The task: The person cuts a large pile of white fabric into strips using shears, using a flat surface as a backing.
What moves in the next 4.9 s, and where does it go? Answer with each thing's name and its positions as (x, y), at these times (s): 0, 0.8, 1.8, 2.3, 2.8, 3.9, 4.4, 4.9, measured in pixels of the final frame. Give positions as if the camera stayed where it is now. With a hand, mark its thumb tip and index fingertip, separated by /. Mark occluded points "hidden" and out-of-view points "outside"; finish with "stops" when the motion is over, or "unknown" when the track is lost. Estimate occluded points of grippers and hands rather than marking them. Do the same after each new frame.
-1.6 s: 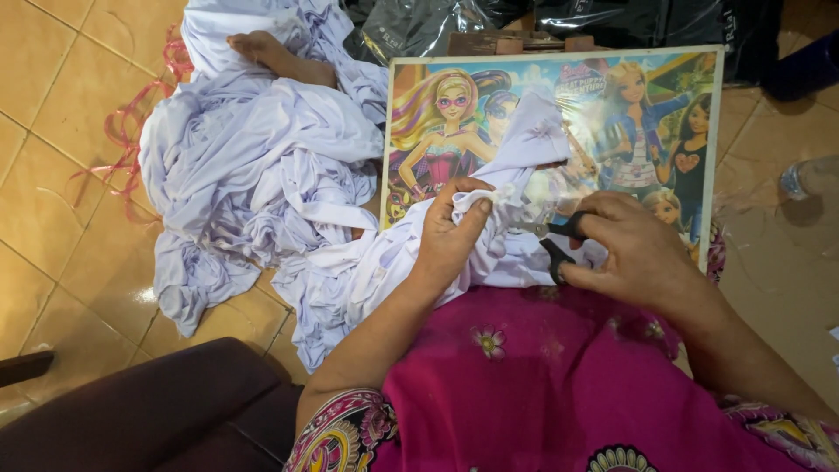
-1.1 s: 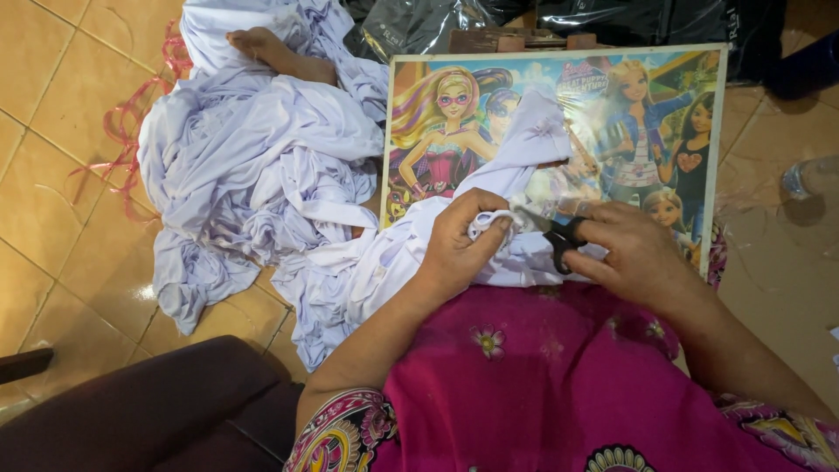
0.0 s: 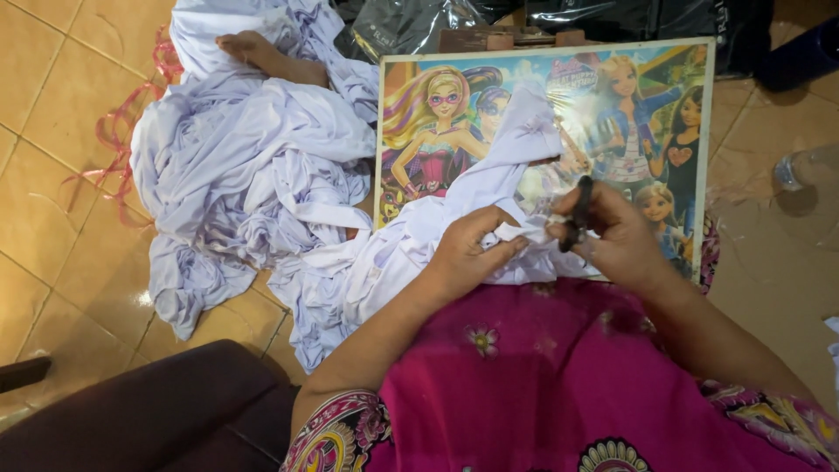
black-handled scissors: (575, 218) (565, 237) (535, 228) (642, 169) (651, 166) (574, 182) (575, 199) (561, 205)
white fabric piece: (459, 223) (460, 223) (452, 225) (418, 231) (439, 201) (440, 200) (429, 207) (427, 208)
left hand: (522, 241)/(519, 231) (523, 230)/(541, 241) (494, 221)/(494, 209) (304, 162)/(300, 164) (517, 156)/(506, 118) (542, 219)/(539, 184) (523, 225)/(523, 220) (520, 225)/(521, 225)
right hand: (551, 233)/(561, 200) (541, 240)/(547, 218) (553, 254)/(568, 240) (621, 190)/(606, 198) (622, 192)/(613, 201) (551, 203)/(563, 170) (539, 223)/(565, 182) (538, 230)/(550, 190)

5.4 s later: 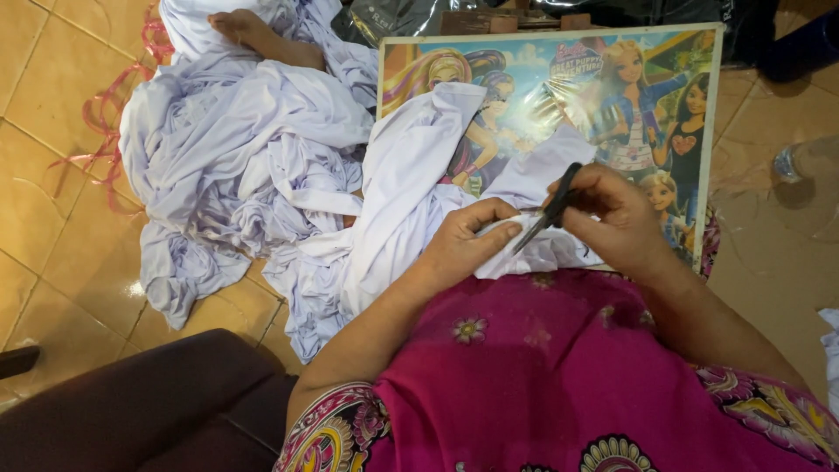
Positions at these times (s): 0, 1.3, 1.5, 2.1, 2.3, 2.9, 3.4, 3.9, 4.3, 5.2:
black-handled scissors: (549, 210) (555, 222) (539, 235) (576, 222) (559, 247) (584, 219) (537, 232) (621, 204) (687, 176) (613, 202)
white fabric piece: (426, 210) (421, 203) (421, 203) (418, 202) (419, 207) (422, 208) (416, 204) (428, 210) (417, 201) (411, 197)
left hand: (517, 226)/(522, 219) (489, 198)/(497, 187) (480, 196)/(495, 186) (495, 205)/(500, 198) (521, 226)/(520, 219) (528, 240)/(535, 229) (493, 208)/(497, 200) (464, 174)/(465, 169) (565, 181)/(563, 151) (529, 221)/(538, 215)
right hand: (554, 212)/(557, 190) (544, 248)/(553, 251) (552, 268)/(562, 252) (550, 240)/(563, 217) (529, 240)/(544, 215) (546, 219)/(559, 199) (551, 261)/(565, 249) (600, 224)/(598, 231) (658, 217)/(640, 224) (572, 210)/(593, 184)

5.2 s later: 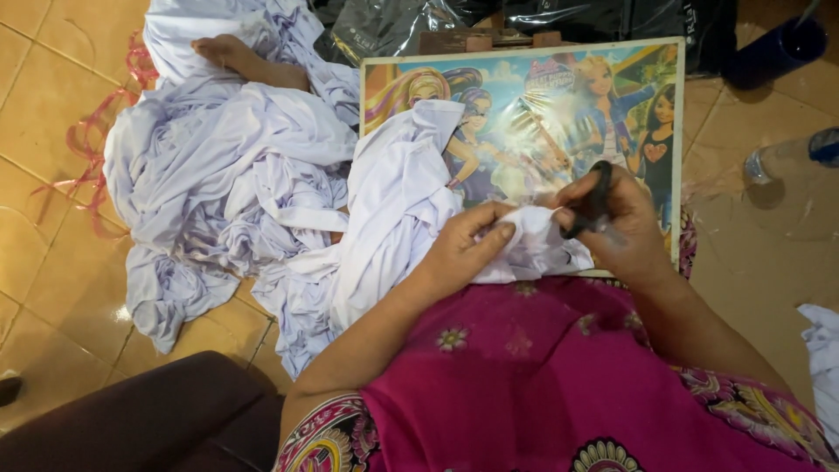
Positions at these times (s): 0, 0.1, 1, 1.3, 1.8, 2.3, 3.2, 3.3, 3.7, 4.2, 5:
black-handled scissors: (595, 207) (573, 213) (577, 227) (579, 221) (528, 226) (522, 226) (550, 214) (562, 205) (531, 231) (521, 234) (562, 202)
white fabric piece: (400, 210) (392, 212) (380, 204) (385, 206) (352, 212) (365, 210) (392, 201) (389, 199) (380, 200) (373, 204) (413, 241)
left hand: (515, 229)/(524, 222) (531, 248)/(531, 210) (507, 239)/(519, 227) (516, 247)/(520, 236) (475, 206)/(475, 202) (482, 217)/(477, 210) (508, 244)/(509, 234) (503, 243)/(506, 234) (470, 214)/(481, 202) (479, 225)/(482, 217) (464, 225)/(457, 198)
right hand: (556, 216)/(575, 191) (538, 228)/(557, 201) (537, 231)/(547, 209) (541, 226)/(553, 210) (546, 250)/(564, 240) (539, 244)/(550, 228) (529, 236)/(538, 202) (537, 228)/(548, 195) (544, 261)/(559, 247) (535, 253)/(551, 247) (553, 228)/(550, 232)

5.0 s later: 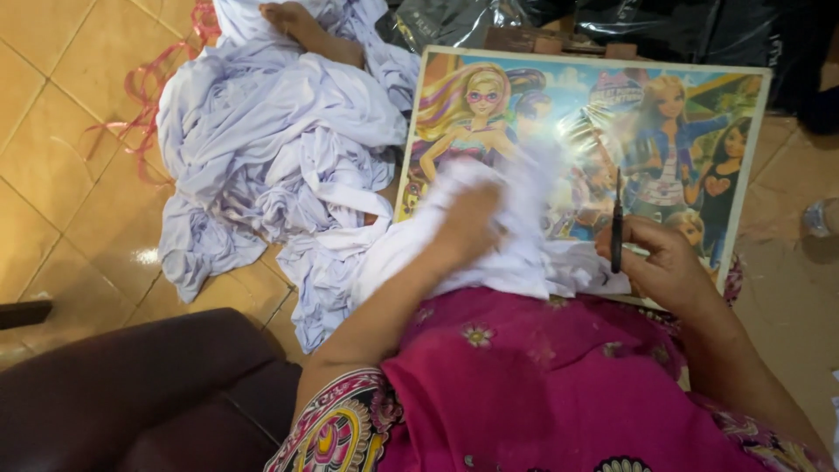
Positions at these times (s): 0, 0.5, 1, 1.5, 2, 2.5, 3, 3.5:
black-handled scissors: (617, 220) (622, 223) (631, 203) (619, 178) outside outside outside (614, 116)
white fabric piece: (472, 236) (537, 279) stops
white fabric piece: (282, 111) (287, 107) (340, 121) (583, 183) (690, 142) (734, 77) (573, 109) (565, 90)
left hand: (503, 227)/(500, 199) (360, 153)/(342, 120) (323, 119)/(331, 111) (494, 106)/(509, 91) (414, 19)/(420, 1) (396, 61)/(386, 26) (290, 19)/outside (481, 48)/(486, 35)
right hand: (603, 246)/(599, 249) (609, 244)/(604, 247) (612, 222)/(609, 214) (592, 211)/(605, 167) (826, 59)/outside outside (687, 25)/outside (581, 135)/(600, 103)

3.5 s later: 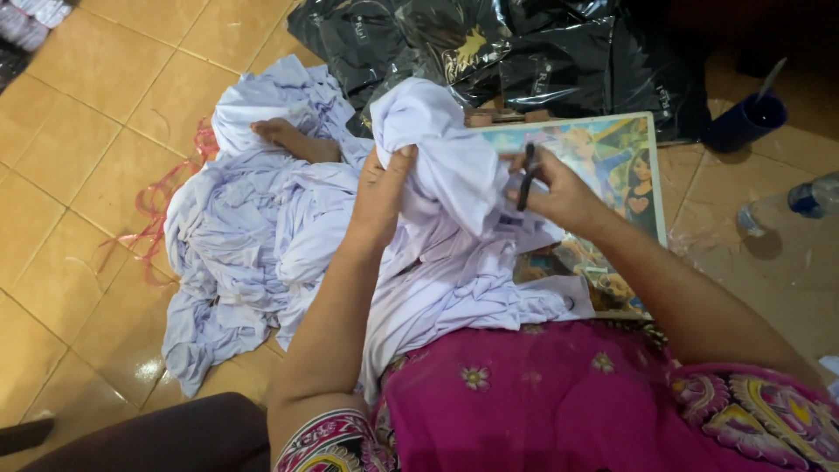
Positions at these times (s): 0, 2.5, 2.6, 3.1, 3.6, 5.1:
black-handled scissors: (526, 177) hidden (676, 88) (512, 209) (599, 191) (534, 228)
white fabric piece: (443, 170) (509, 176) (499, 182) (517, 151) (508, 162) (537, 201)
left hand: (409, 145)/(413, 135) (386, 135)/(401, 132) (403, 145)/(418, 140) (415, 121)/(445, 104) (384, 78)/(394, 96) (519, 295)/(506, 282)
right hand: (504, 195)/(513, 169) (751, 30)/(759, 24) (683, 83)/(665, 84) (497, 221)/(504, 199) (545, 208)/(558, 192) (512, 245)/(523, 216)

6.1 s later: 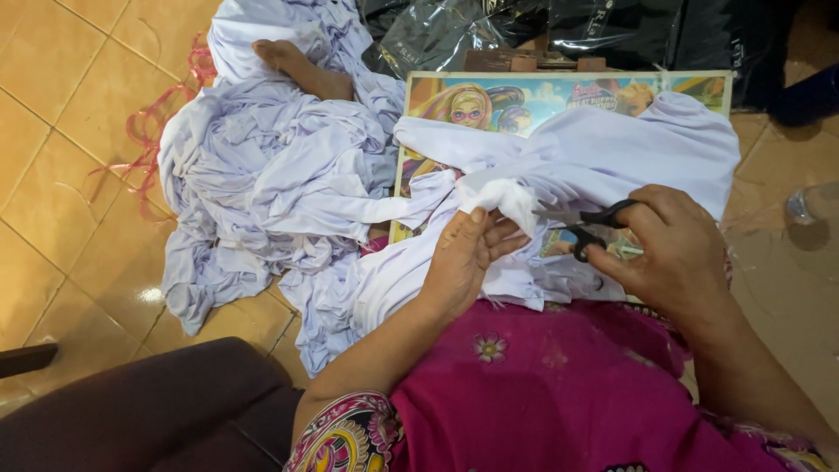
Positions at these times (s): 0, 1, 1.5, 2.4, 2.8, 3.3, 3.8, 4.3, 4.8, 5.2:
black-handled scissors: (585, 226) (579, 222) (556, 279) (592, 214) (624, 231) (562, 255) (563, 261) (576, 257) (578, 214) (711, 151)
white fabric piece: (570, 160) (568, 162) (571, 163) (568, 165) (570, 169) (568, 175) (564, 179) (563, 177) (568, 155) (545, 146)
left hand: (479, 212)/(491, 223) (501, 227)/(521, 217) (466, 205)/(494, 202) (517, 238)/(535, 207) (537, 246)/(552, 235) (483, 207)/(496, 224) (482, 217)/(500, 229) (490, 219)/(499, 237) (495, 127)/(508, 114) (469, 82)/(484, 91)
right hand: (591, 237)/(620, 219) (588, 236)/(614, 225) (561, 288)/(577, 268) (569, 229)/(584, 205) (592, 247)/(601, 216) (580, 274)/(597, 267) (585, 283)/(597, 272) (586, 277)/(598, 270) (561, 235)/(564, 213) (648, 163)/(670, 142)

